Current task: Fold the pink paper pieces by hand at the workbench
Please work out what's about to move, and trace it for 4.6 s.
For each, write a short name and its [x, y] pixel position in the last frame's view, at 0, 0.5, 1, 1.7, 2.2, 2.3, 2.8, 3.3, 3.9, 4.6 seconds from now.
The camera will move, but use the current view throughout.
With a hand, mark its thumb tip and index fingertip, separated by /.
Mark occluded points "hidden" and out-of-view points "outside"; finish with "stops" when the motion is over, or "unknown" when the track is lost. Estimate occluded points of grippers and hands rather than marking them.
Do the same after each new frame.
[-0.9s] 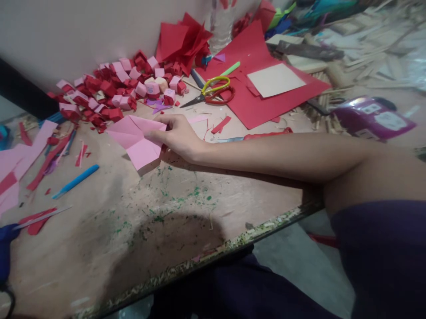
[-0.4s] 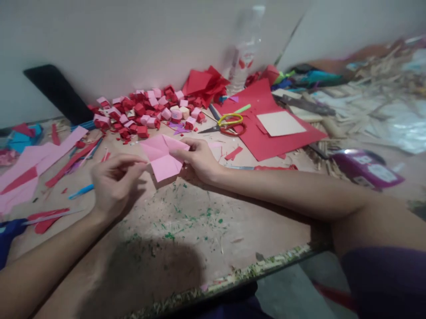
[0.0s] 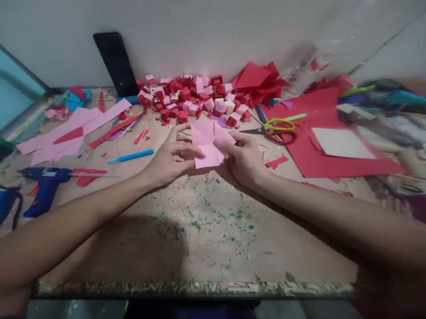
folded pink origami paper: [210, 143] [207, 146] [200, 148] [203, 144] [196, 149] [194, 150] [192, 151] [194, 157] stops
left hand: [203, 164]/[204, 157] [210, 170]/[206, 165] [207, 165]/[190, 127] [205, 154]/[195, 147] [202, 151]/[196, 150] [200, 152]/[193, 153] [199, 151]/[197, 149] [202, 154]/[200, 155] [204, 159]/[192, 164] [199, 159]/[195, 162]
right hand: [214, 142]/[218, 143] [210, 145]/[213, 146] [204, 152]/[204, 151] [199, 158]/[203, 161] [201, 159]/[204, 162] [200, 159]/[205, 163] [200, 158]/[199, 160] [198, 156]/[203, 164] [198, 157]/[204, 165] [204, 149]/[207, 159]

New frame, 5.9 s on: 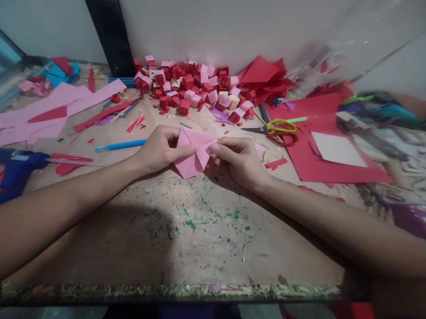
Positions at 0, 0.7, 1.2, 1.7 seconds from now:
right hand: [208, 145]/[210, 156] [202, 150]/[210, 165] stops

